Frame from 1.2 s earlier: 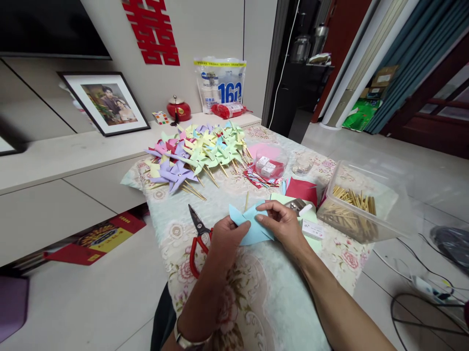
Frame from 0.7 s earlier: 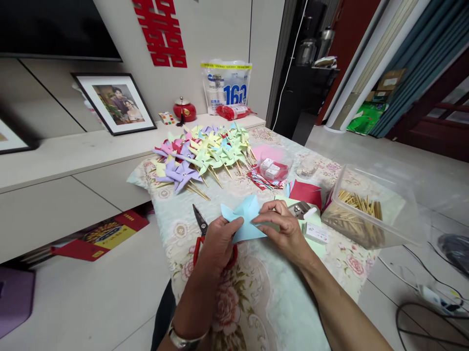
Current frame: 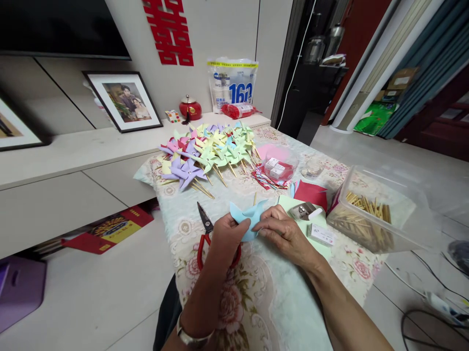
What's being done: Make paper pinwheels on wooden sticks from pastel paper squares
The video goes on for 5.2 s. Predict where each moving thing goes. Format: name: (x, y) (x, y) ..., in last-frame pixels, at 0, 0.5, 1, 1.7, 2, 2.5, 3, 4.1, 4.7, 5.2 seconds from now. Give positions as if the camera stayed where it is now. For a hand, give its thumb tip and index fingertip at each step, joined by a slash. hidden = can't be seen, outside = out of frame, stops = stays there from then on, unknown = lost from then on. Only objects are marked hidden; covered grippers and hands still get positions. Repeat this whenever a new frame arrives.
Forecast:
light blue paper square: (249, 218) (253, 221) (255, 222) (256, 222) (256, 222) (256, 227) (258, 229) (266, 227) (265, 222) (254, 217)
left hand: (255, 220)/(251, 222) (258, 223)/(255, 222) (260, 225)/(258, 224) (261, 224)/(258, 225) (261, 225)/(259, 225) (260, 230)/(259, 231) (257, 239)/(255, 239) (264, 213)/(260, 225) (272, 223)/(268, 222) (257, 215)/(255, 212)
right hand: (260, 230)/(252, 232) (258, 229)/(262, 234) (262, 229)/(267, 234) (262, 229)/(267, 234) (262, 229)/(266, 233) (278, 214)/(276, 196) (261, 240)/(256, 204) (268, 226)/(267, 195) (268, 221)/(267, 197) (268, 220)/(266, 199)

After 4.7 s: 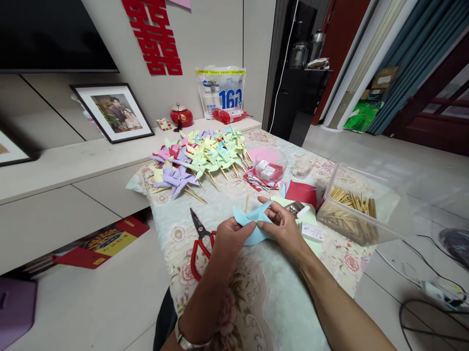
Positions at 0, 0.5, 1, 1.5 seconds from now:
light blue paper square: (254, 223) (243, 220) (241, 222) (238, 217)
left hand: (260, 223)/(257, 223) (245, 217)/(245, 214) (245, 218)/(242, 218) (240, 216)/(236, 218)
right hand: (257, 223)/(257, 199) (256, 221)/(255, 201) (253, 226)/(253, 202) (253, 226)/(251, 217)

